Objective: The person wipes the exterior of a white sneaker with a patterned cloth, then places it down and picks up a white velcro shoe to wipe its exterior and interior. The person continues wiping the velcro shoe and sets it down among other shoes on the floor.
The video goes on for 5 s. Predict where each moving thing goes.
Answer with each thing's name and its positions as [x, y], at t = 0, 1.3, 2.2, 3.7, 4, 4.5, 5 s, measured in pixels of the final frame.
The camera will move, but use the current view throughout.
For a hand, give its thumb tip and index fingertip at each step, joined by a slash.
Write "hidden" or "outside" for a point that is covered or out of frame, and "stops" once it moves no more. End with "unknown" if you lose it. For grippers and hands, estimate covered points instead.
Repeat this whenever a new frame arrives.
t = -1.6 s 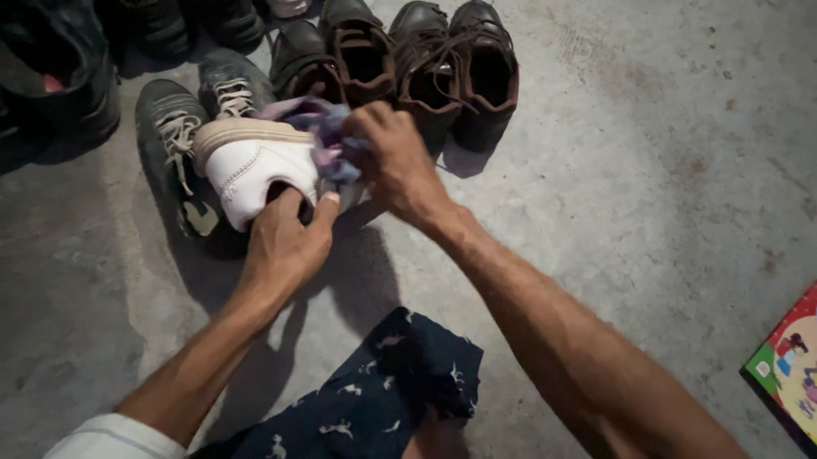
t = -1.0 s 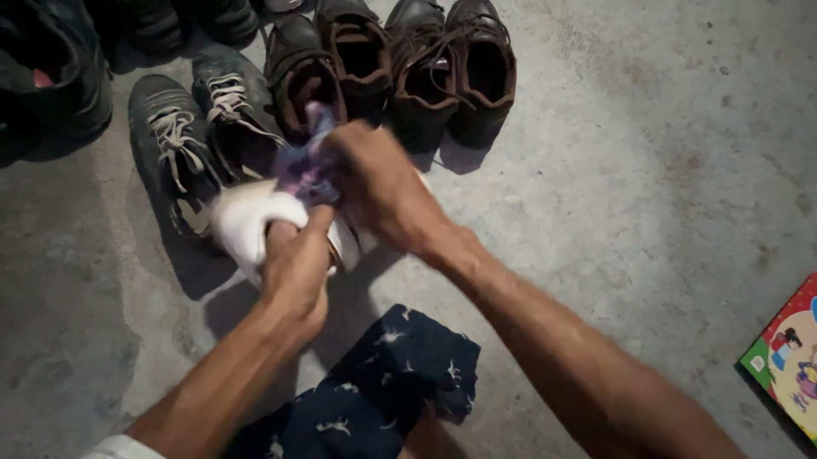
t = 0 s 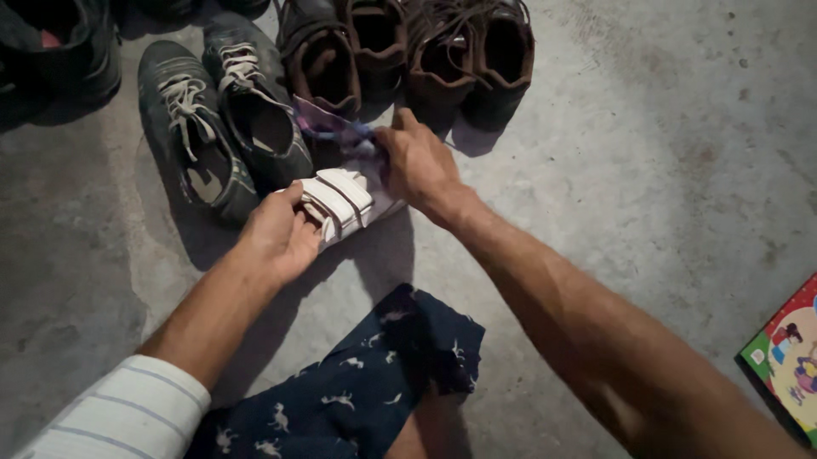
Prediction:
white velcro sneaker with tan sole: [338, 204] [336, 209] [351, 221] [271, 181] [221, 200] [217, 194] [206, 152]
blue and pink patterned cloth: [342, 133] [366, 138] [390, 158] [221, 78] [195, 126] [158, 54] outside
left hand: [300, 183]/[327, 180] [330, 199]/[339, 189] [350, 197]/[364, 195] [202, 105]/[275, 107] [115, 105]/[241, 101] [74, 93]/[229, 83] [124, 117]/[181, 103]
right hand: [361, 165]/[352, 144] [388, 162]/[377, 136] [409, 188]/[399, 162] [285, 120]/[244, 55] [249, 161]/[187, 100] [205, 81]/[139, 8] [221, 36]/outside

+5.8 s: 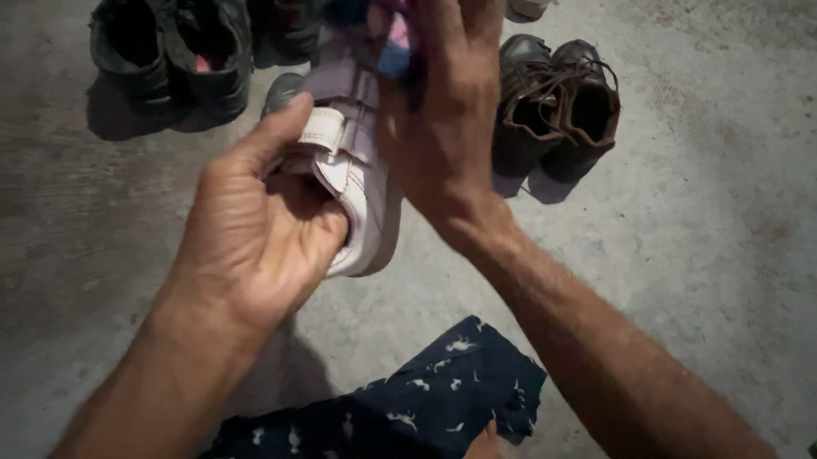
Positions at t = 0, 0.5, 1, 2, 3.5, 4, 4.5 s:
white velcro sneaker with tan sole: [345, 147] [323, 120] [313, 119] [330, 131] [378, 149] [379, 153] [400, 121]
blue and pink patterned cloth: [383, 32] [396, 42] [398, 21] [361, 38] [405, 63] [425, 67] [429, 54]
left hand: [282, 126]/[308, 124] [259, 80]/[293, 80] [326, 110]/[331, 95] [282, 91]/[319, 96] [341, 102]/[378, 101] [346, 86]/[385, 84] [371, 75]/[411, 76]
right hand: [401, 75]/outside [370, 39]/outside [397, 62]/[406, 26] [365, 70]/[375, 18] [393, 100]/[406, 27] [386, 102]/[408, 29] [422, 75]/[445, 1]

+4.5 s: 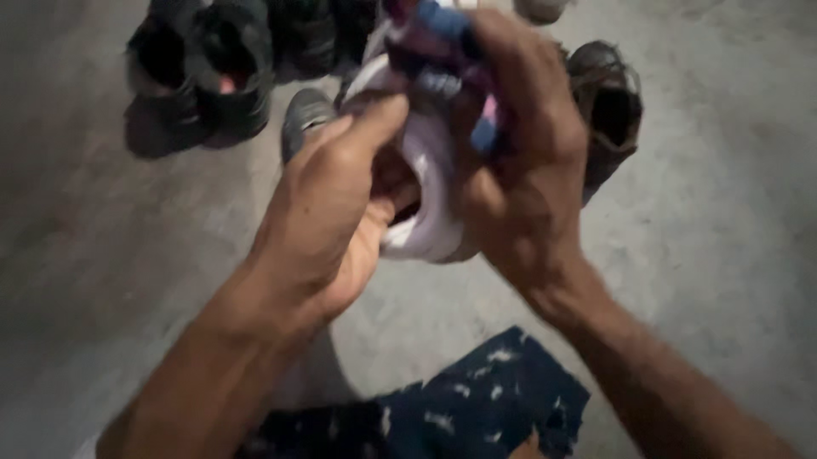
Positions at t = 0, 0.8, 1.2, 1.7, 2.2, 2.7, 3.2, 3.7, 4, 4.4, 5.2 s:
white velcro sneaker with tan sole: [419, 143] [444, 123] [419, 84] [396, 59] [468, 24] outside outside outside outside outside outside
white velcro sneaker with tan sole: [543, 9] [543, 9] [543, 9] [543, 9] [543, 9] [543, 9] [543, 9] [543, 9] [543, 9] outside outside
blue and pink patterned cloth: [447, 66] [485, 53] [442, 146] [441, 269] stops
left hand: [390, 98]/[430, 98] [411, 74]/[456, 88] [381, 37]/[418, 37] outside/[405, 4] [493, 28]/[506, 49] [515, 8]/[494, 36] [439, 39]/[442, 7] [430, 41]/[419, 26] [425, 26]/[415, 23] [425, 30]/[421, 24] [425, 41]/[418, 11]
right hand: [442, 98]/[466, 27] [474, 83]/[496, 0] [489, 183]/[471, 130] [446, 184]/[465, 123] [489, 96]/[496, 60] [525, 16]/[519, 11] outside outside [490, 11]/outside [533, 8]/outside [547, 17]/outside

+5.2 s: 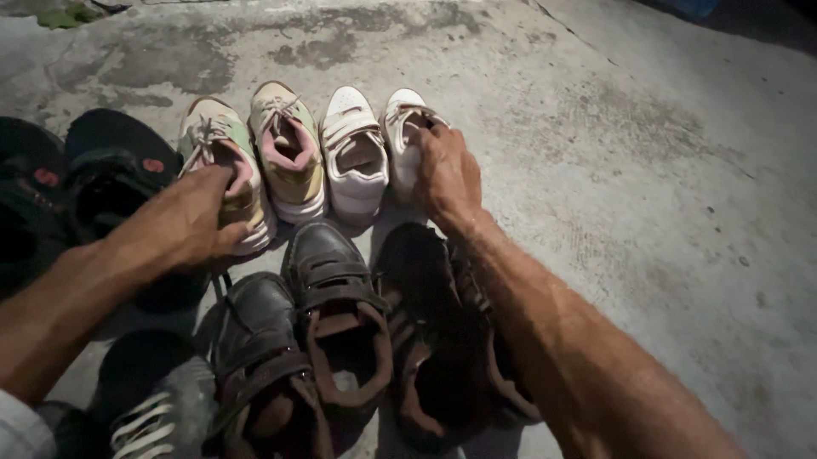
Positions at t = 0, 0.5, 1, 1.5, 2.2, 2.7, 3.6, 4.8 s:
white velcro sneaker with tan sole: [408, 143] [276, 259] hidden hidden hidden outside outside hidden
left hand: [246, 231]/[230, 188] [259, 396]/[240, 243] outside unknown
right hand: [417, 171]/[415, 144] [299, 300]/[298, 228] unknown

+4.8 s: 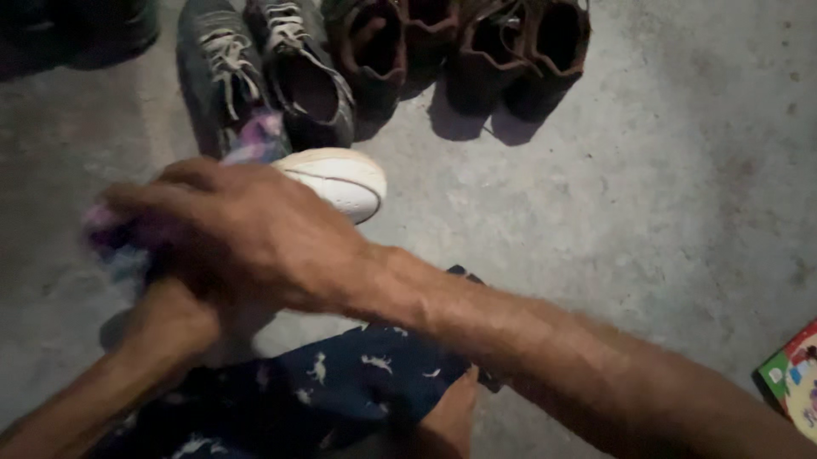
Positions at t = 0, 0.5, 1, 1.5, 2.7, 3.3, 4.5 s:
white velcro sneaker with tan sole: [304, 198] [301, 198] [287, 278] [277, 276] [307, 195] [282, 167] [177, 172]
blue and pink patterned cloth: [160, 217] hidden [169, 276] [188, 249] hidden hidden hidden
left hand: [265, 276]/[239, 223] [269, 284]/[261, 225] [256, 287]/[263, 287] [272, 271]/[282, 275] [256, 270]/[255, 241] [259, 269]/[250, 241] [113, 140]/[154, 123]
right hand: [193, 249]/[132, 196] [123, 253]/[40, 215] [243, 270]/[191, 222] [271, 242]/[226, 200] [94, 259]/outside [74, 277]/[11, 228] [229, 169]/[177, 118]

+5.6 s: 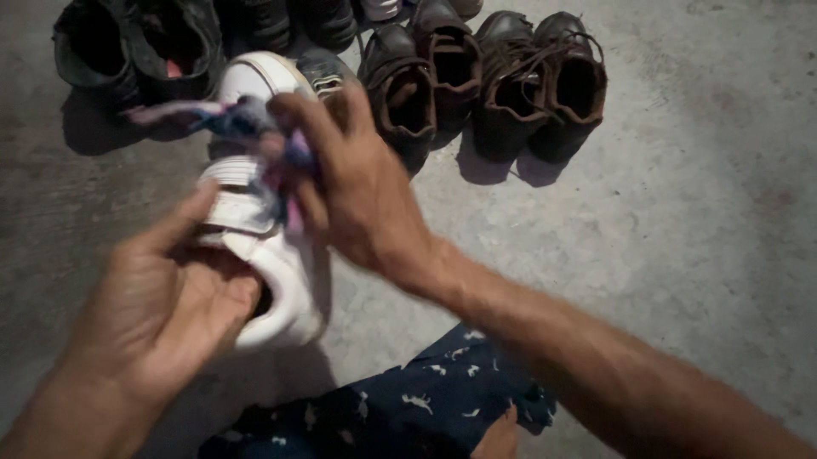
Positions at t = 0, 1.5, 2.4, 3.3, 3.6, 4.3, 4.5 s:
white velcro sneaker with tan sole: [259, 204] [262, 201] [248, 207] [241, 165] [211, 142] [263, 221] [277, 221]
blue and pink patterned cloth: [262, 140] [245, 121] [249, 81] [240, 161] [167, 140] [224, 96] [260, 111]
left hand: [204, 189]/[238, 183] [144, 163]/[291, 157] [178, 140]/[243, 141] [185, 168]/[234, 164] [163, 143]/[217, 130] [223, 197]/[249, 196] [239, 216]/[241, 186]
right hand: [294, 171]/[297, 120] [233, 100]/[216, 15] [285, 100]/outside [297, 168]/[271, 67] [258, 199]/[229, 134] [260, 129]/[268, 89] [267, 127]/[279, 113]

